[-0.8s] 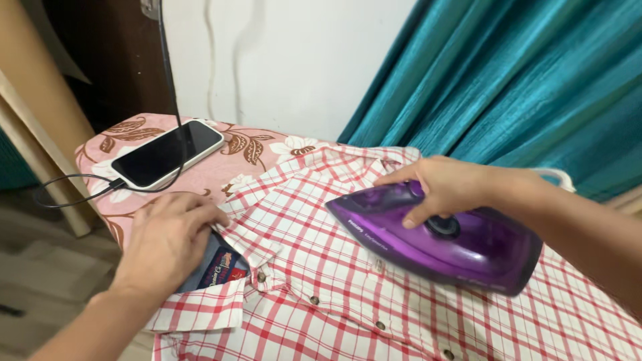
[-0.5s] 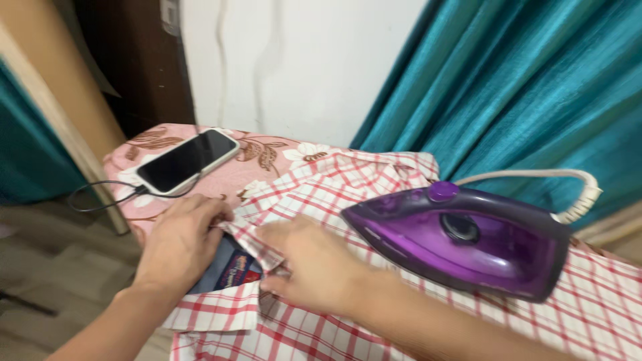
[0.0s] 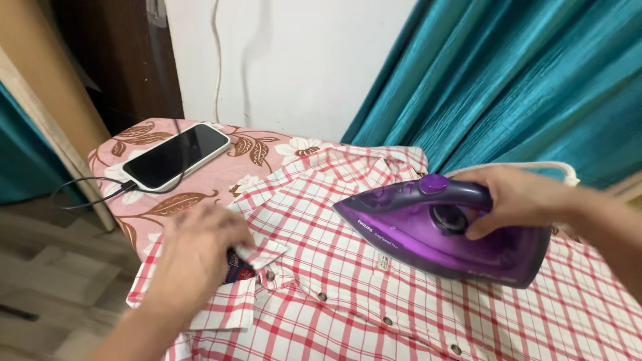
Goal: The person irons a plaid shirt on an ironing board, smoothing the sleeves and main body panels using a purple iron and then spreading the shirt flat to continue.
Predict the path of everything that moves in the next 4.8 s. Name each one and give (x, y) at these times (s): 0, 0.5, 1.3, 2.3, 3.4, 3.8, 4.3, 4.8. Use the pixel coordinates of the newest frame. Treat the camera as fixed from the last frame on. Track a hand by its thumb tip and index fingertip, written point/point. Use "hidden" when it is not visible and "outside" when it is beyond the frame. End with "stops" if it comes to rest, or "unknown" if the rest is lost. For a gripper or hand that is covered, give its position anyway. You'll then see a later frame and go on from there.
purple steam iron: (446, 229) (444, 234) (402, 219) (330, 241) (357, 220) (329, 225) (339, 228) (417, 179)
red and white plaid shirt: (366, 283) (365, 283) (371, 282) (366, 305) (379, 288) (371, 286) (376, 294) (374, 280)
left hand: (221, 240)/(247, 243) (227, 255)/(249, 248) (215, 231)/(210, 209) (181, 227)/(176, 213) (219, 228)/(233, 209) (204, 221)/(218, 213) (208, 223)/(222, 214) (225, 238)/(244, 232)
right hand: (461, 244)/(432, 201) (443, 247)/(419, 197) (358, 197)/(335, 162) (285, 220)/(268, 178) (330, 218)/(293, 182) (296, 216)/(277, 171) (310, 217)/(286, 174) (384, 157)/(359, 118)

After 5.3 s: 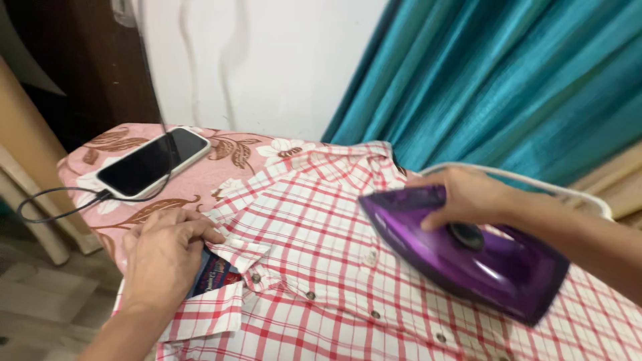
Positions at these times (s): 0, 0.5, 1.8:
purple steam iron: (463, 251) (416, 242) (334, 252)
red and white plaid shirt: (356, 279) (352, 286) (349, 313)
left hand: (199, 240)/(217, 240) (196, 246)/(214, 244) (163, 233)/(186, 210)
right hand: (420, 230)/(404, 184) (380, 224)/(365, 184) (306, 242)/(273, 196)

